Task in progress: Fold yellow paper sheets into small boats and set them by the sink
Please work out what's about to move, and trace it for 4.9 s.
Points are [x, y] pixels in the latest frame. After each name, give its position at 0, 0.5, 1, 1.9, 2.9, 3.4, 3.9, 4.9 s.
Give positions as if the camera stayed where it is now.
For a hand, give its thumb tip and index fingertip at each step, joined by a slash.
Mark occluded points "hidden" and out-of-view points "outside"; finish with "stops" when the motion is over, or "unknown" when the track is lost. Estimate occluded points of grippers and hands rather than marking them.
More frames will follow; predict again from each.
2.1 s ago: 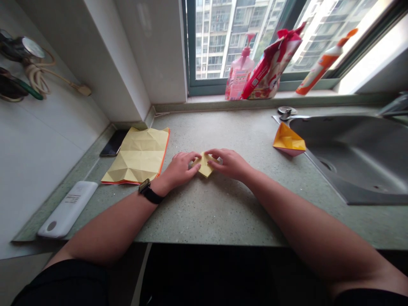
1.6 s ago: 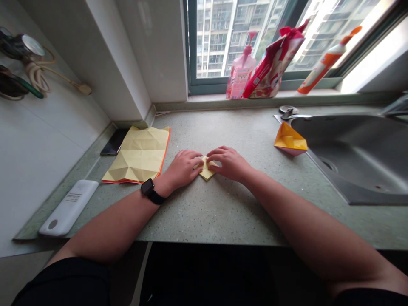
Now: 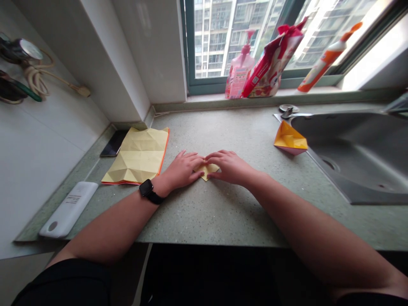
yellow paper boat: [207, 170] [206, 169] [207, 168] [206, 168] [206, 165] [205, 162] [201, 156] [203, 155]
left hand: [203, 173]/[206, 165] [203, 173]/[207, 159] [202, 175]/[203, 177] [202, 179]/[201, 178] [200, 167]/[202, 168] [197, 164]/[199, 164] [194, 159]/[193, 158] [198, 160]/[200, 156]
right hand: [207, 175]/[204, 166] [206, 177]/[203, 160] [206, 177]/[204, 163] [213, 168]/[209, 156] [212, 164]/[207, 162] [208, 159]/[205, 155] [202, 169]/[207, 159] [208, 159]/[199, 156]

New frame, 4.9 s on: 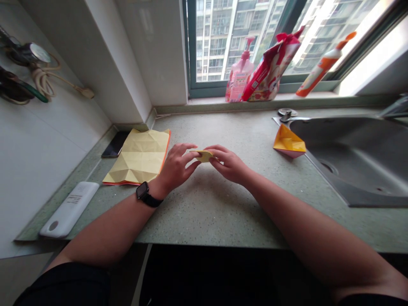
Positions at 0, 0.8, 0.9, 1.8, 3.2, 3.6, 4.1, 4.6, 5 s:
yellow paper boat: [204, 156] [203, 156] [204, 155] [218, 143] [207, 154] [204, 166] [204, 172] [206, 176] [207, 177]
left hand: [199, 162]/[200, 157] [201, 162]/[199, 163] [200, 161]/[199, 163] [195, 156]/[192, 157] [193, 157]/[197, 150] [201, 164]/[203, 160] [201, 168]/[200, 170] [203, 174]/[203, 166] [207, 181]/[203, 165]
right hand: [208, 160]/[200, 157] [208, 160]/[208, 162] [209, 158]/[208, 160] [236, 131]/[236, 135] [214, 152]/[217, 149] [210, 153]/[212, 146] [210, 163]/[207, 158] [209, 170]/[204, 166] [209, 175]/[201, 165]

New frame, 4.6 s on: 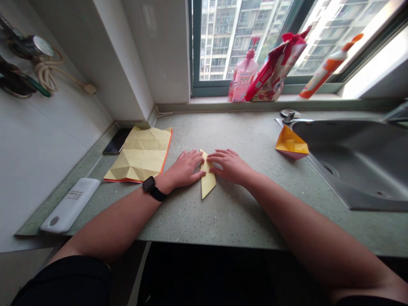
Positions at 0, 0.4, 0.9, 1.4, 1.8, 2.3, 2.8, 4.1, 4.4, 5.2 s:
yellow paper boat: [207, 175] [208, 177] [207, 176] [207, 175] [207, 176] [207, 177] [206, 175] [209, 164] stops
left hand: [204, 174]/[205, 165] [208, 181]/[204, 164] [208, 186]/[203, 164] [210, 195]/[209, 168] [209, 202]/[209, 167] [206, 174]/[207, 163] [206, 172]/[200, 149] [203, 170]/[208, 162] [203, 169]/[208, 165] [201, 169]/[207, 167]
right hand: [210, 169]/[205, 165] [210, 174]/[202, 165] [210, 182]/[204, 166] [210, 186]/[203, 165] [211, 186]/[203, 164] [210, 186]/[203, 165] [210, 187]/[204, 166] [218, 163]/[213, 151] [219, 165]/[217, 159] [208, 164]/[211, 166]

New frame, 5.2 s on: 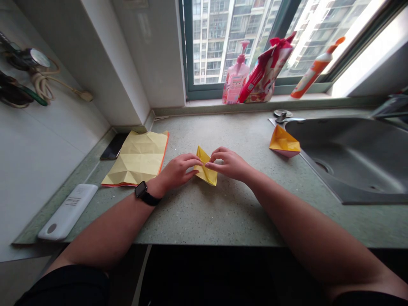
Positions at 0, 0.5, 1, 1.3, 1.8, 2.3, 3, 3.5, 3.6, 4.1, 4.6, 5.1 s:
yellow paper boat: [206, 167] [207, 168] [214, 152] [228, 138] [316, 109] [312, 119] [304, 132] [301, 138] [301, 138] [300, 139] [294, 138] [292, 141]
left hand: [198, 171]/[204, 168] [199, 169]/[203, 168] [196, 162]/[201, 159] [196, 164]/[201, 163] [244, 159]/[247, 155] [270, 154]/[275, 149] [276, 150]/[276, 154] [278, 151]/[279, 154] [280, 151]/[282, 154] [279, 152]/[281, 154] [279, 151]/[282, 155] [278, 150]/[280, 151]
right hand: [205, 165]/[208, 167] [206, 166]/[208, 168] [217, 151]/[218, 154] [229, 137]/[231, 140] [317, 109]/[312, 117] [315, 119]/[310, 126] [307, 132]/[308, 138] [304, 137]/[304, 141] [304, 137]/[303, 141] [304, 138]/[302, 141] [300, 141]/[298, 142] [297, 143]/[296, 143]

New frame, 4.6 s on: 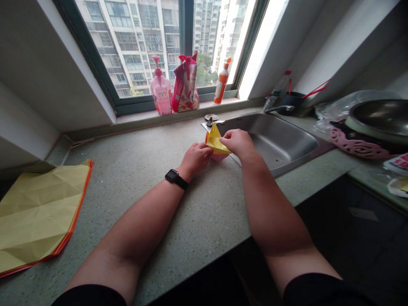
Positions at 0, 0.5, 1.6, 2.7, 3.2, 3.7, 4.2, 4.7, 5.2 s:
left hand: [210, 154]/[213, 157] [209, 154]/[210, 154] [205, 157]/[206, 159] [209, 161]/[215, 159] [210, 160]/[215, 156] [205, 148]/[204, 154] [149, 101]/[158, 115] [84, 183]/[84, 187] [73, 213]/[55, 220]
right hand: [222, 142]/[222, 143] [221, 144]/[221, 144] [217, 149]/[219, 149] [219, 142]/[221, 146] [224, 139]/[223, 143] [242, 116]/[226, 117] [179, 149]/[175, 141] [169, 166]/[165, 166] [162, 161]/[160, 161]

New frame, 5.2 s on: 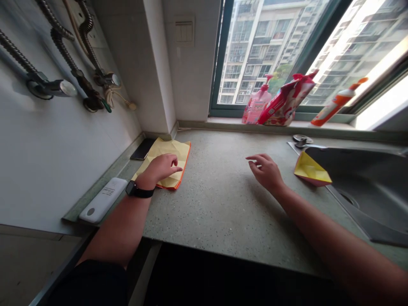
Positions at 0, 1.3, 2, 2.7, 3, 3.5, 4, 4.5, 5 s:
creased pale yellow paper sheet: [163, 162] [167, 161] [173, 156] [222, 175] [224, 177] stops
left hand: [181, 171]/[174, 169] [183, 164]/[177, 160] [183, 157]/[177, 157] [238, 205]/[244, 196] [238, 217]/[248, 204] [240, 221]/[250, 206] [240, 225]/[251, 207] [242, 226]/[252, 206] [242, 223]/[251, 204]
right hand: [249, 161]/[244, 160] [228, 167]/[224, 163] [228, 167]/[225, 163] [245, 162]/[248, 151] [233, 166]/[229, 160] [238, 164]/[240, 156] [209, 167]/[206, 155] [207, 166]/[206, 153] [226, 163]/[229, 154]

